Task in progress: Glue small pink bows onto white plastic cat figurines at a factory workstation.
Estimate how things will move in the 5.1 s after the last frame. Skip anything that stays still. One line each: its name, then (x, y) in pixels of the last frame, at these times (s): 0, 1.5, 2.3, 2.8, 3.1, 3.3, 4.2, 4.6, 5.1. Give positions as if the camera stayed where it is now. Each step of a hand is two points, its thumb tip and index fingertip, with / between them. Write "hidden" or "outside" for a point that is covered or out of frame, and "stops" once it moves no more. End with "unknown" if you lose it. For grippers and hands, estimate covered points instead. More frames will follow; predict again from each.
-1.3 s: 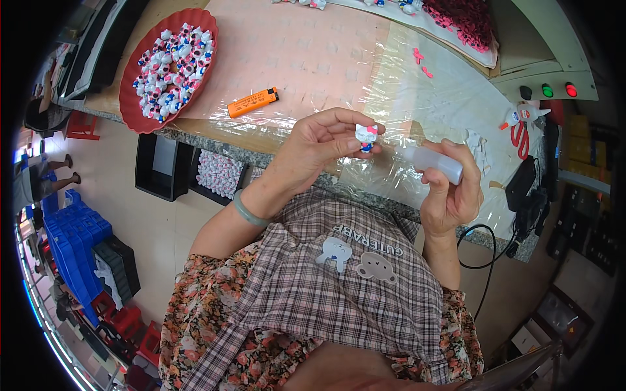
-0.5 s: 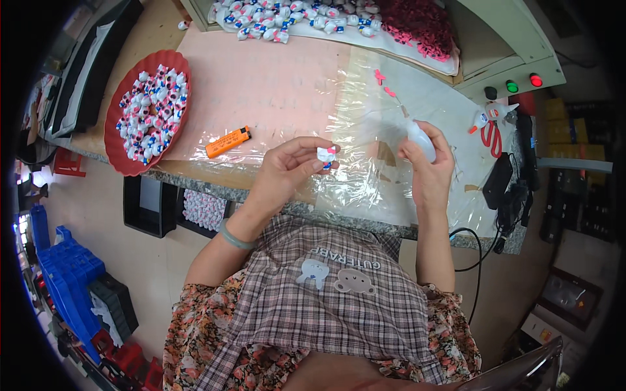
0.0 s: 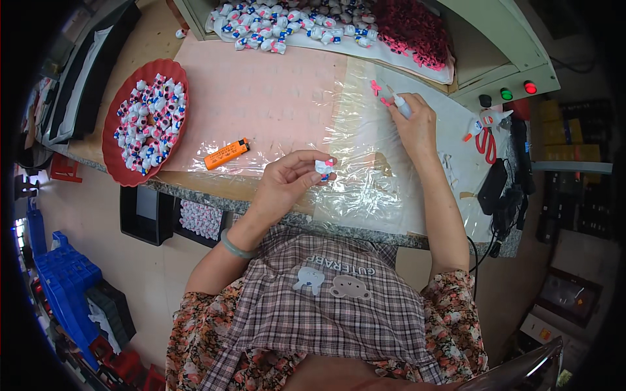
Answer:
translucent glue bottle: (402, 106) (401, 129) (375, 176) (369, 180) (361, 185) (361, 188) (356, 188) (352, 186) (357, 184)
white cat figurine: (324, 169) hidden (333, 176) (336, 181) (334, 180) (332, 182) (326, 177) stops
small pink bow: (385, 102) (382, 127) (341, 180) (338, 187) (341, 182) (341, 184) (332, 178) stops
right hand: (393, 106)/(397, 100) (379, 132)/(383, 129) (351, 179)/(351, 175) (345, 188)/(352, 176) (343, 186)/(356, 172) (342, 186)/(353, 173) (334, 182)/(343, 173) (334, 183)/(342, 177) (335, 184)/(344, 180)

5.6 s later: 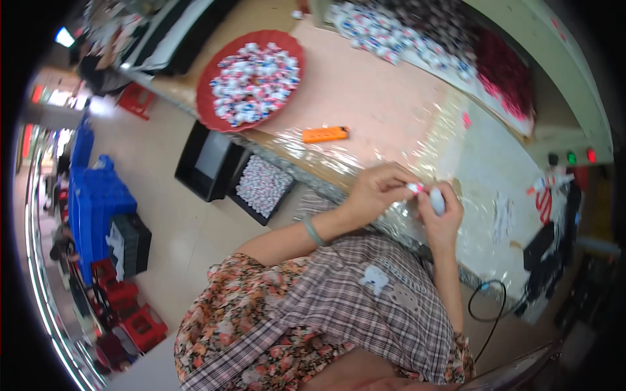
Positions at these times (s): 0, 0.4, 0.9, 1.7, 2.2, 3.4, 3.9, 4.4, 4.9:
translucent glue bottle: (437, 200) (440, 193) (450, 193) (454, 196) (476, 199) (478, 213) (475, 213) (472, 215) (468, 215)
white cat figurine: hidden hidden hidden (410, 108) (417, 169) (421, 190) (421, 192) (418, 189) (418, 187)
left hand: (409, 193)/(415, 183) (406, 179)/(411, 166) (323, 73)/(328, 56) (405, 111)/(408, 94) (414, 170)/(425, 152) (416, 196)/(428, 175) (416, 198)/(427, 179) (413, 195)/(423, 176) (414, 193)/(423, 176)
right hand: (419, 191)/(424, 193) (422, 185)/(426, 183) (433, 185)/(436, 183) (440, 190)/(449, 177) (470, 199)/(479, 182) (475, 218)/(496, 190) (468, 219)/(491, 192) (468, 218)/(489, 195) (457, 219)/(483, 196)

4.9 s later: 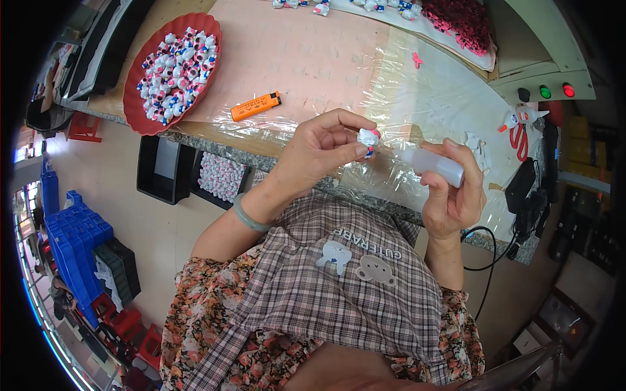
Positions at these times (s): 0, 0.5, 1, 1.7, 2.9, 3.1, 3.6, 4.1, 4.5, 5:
translucent glue bottle: (433, 164) (440, 162) (438, 163) (440, 161) (429, 69) (442, 69) (438, 112) (413, 144) (409, 145) (403, 154)
white cat figurine: (369, 141) (371, 142) (367, 139) (369, 139) (360, 135) (360, 135) (360, 131) (367, 140) (370, 145) (368, 148)
small pink bow: (417, 62) (417, 62) (417, 62) (417, 62) (418, 67) (418, 68) (405, 109) (374, 143) (373, 149) (376, 149)
left hand: (365, 148)/(372, 127) (363, 146)/(375, 127) (359, 141)/(373, 123) (362, 142)/(377, 124) (354, 140)/(363, 121) (354, 140)/(363, 120) (356, 135)/(365, 115) (362, 146)/(371, 124) (366, 154)/(378, 134) (368, 156)/(375, 143)
right hand: (420, 171)/(447, 140) (435, 168)/(459, 135) (423, 170)/(453, 142) (436, 165)/(459, 135) (424, 68)/(420, 59) (419, 72)/(417, 64) (409, 115)/(405, 108) (383, 149)/(388, 145) (381, 154)/(388, 152) (378, 154)/(389, 141)

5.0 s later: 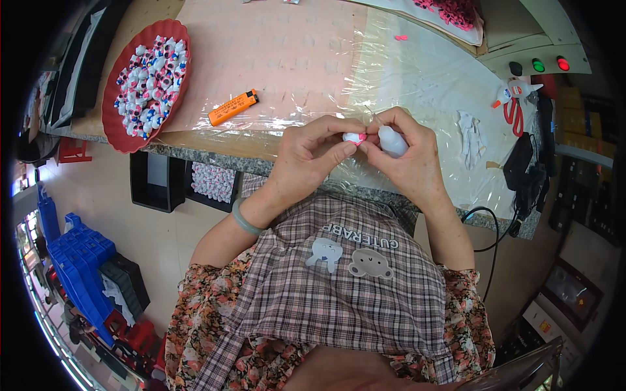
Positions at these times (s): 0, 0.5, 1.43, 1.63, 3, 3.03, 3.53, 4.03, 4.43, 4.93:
translucent glue bottle: (391, 141) (390, 141) (379, 141) (377, 137) (398, 121) (403, 120) (409, 121) (402, 122) (411, 121) (433, 121)
white cat figurine: (353, 138) (348, 136) (344, 131) (341, 126) (277, 90) (247, 80) hidden hidden hidden hidden
white cat figurine: hidden hidden hidden hidden hidden hidden hidden hidden (314, 39) (348, 106)
small pink bow: hidden hidden hidden hidden (284, 90) (255, 79) hidden hidden hidden hidden
small pink bow: (362, 138) (356, 136) (351, 131) (348, 125) (287, 89) (259, 79) hidden hidden hidden hidden
left hand: (354, 146)/(361, 132) (346, 144)/(352, 126) (343, 139)/(348, 124) (340, 135)/(346, 116) (277, 101)/(277, 81) (250, 90)/(246, 71) (261, 25)/(259, 7) (288, 4)/outside (313, 51)/(315, 29) (343, 113)/(352, 87)
right hand: (364, 143)/(375, 128) (359, 141)/(367, 124) (354, 135)/(363, 126) (352, 131)/(357, 124) (368, 120)/(371, 110) (376, 118)/(378, 109) (385, 116)/(388, 112) (380, 119)/(383, 113) (398, 117)/(407, 99) (422, 120)/(432, 100)

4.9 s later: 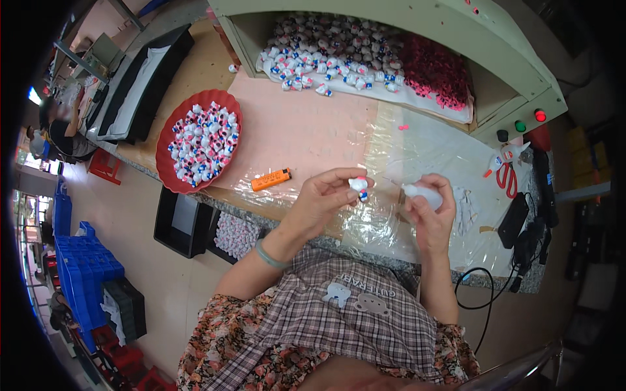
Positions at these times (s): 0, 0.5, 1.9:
translucent glue bottle: (424, 196) (431, 202) (418, 218)
white cat figurine: (359, 188) (365, 199) (365, 203)
left hand: (355, 193)/(363, 173) (361, 206)/(369, 185) (361, 207)/(367, 190)
right hand: (414, 196)/(423, 179) (434, 203)/(438, 175) (411, 226)/(429, 198)

